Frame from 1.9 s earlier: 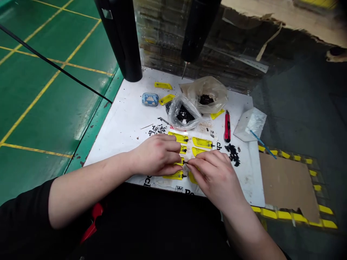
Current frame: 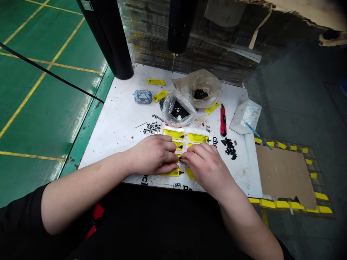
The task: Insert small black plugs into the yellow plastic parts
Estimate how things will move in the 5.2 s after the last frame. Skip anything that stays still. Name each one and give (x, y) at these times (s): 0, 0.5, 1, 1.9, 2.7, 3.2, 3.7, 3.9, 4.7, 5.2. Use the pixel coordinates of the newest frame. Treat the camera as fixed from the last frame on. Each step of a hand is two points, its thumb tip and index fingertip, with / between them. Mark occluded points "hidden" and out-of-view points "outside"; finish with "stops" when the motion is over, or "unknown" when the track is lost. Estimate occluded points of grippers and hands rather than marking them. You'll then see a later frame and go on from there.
small black plug: hidden hidden hidden (187, 154) (181, 148) (181, 163) (183, 161) (184, 162) (178, 149) (175, 149)
left hand: (179, 167)/(176, 164) (179, 166)/(172, 164) (179, 163)/(167, 163) (181, 164)/(184, 156) (177, 154)/(180, 151) (183, 167)/(183, 168) (187, 177)/(188, 167) (186, 176)/(185, 165) (167, 131)/(167, 137) (167, 131)/(168, 137)
right hand: (184, 157)/(183, 159) (184, 163)/(180, 162) (206, 125)/(206, 125) (187, 156)/(187, 155) (183, 160)/(183, 147) (185, 169)/(182, 168) (188, 163)/(184, 162) (188, 163)/(185, 163) (184, 150)/(182, 153) (179, 149)/(179, 151)

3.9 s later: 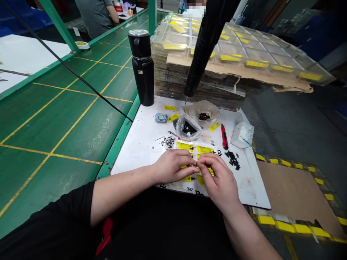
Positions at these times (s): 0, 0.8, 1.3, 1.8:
small black plug: (197, 163) (189, 158) (187, 158) hidden
left hand: (199, 173)/(198, 167) (183, 140)/(182, 146) (183, 140)/(183, 146) (187, 143)/(187, 148)
right hand: (200, 163)/(198, 164) (194, 158)/(193, 161) (190, 158)/(190, 160) (193, 155)/(192, 156)

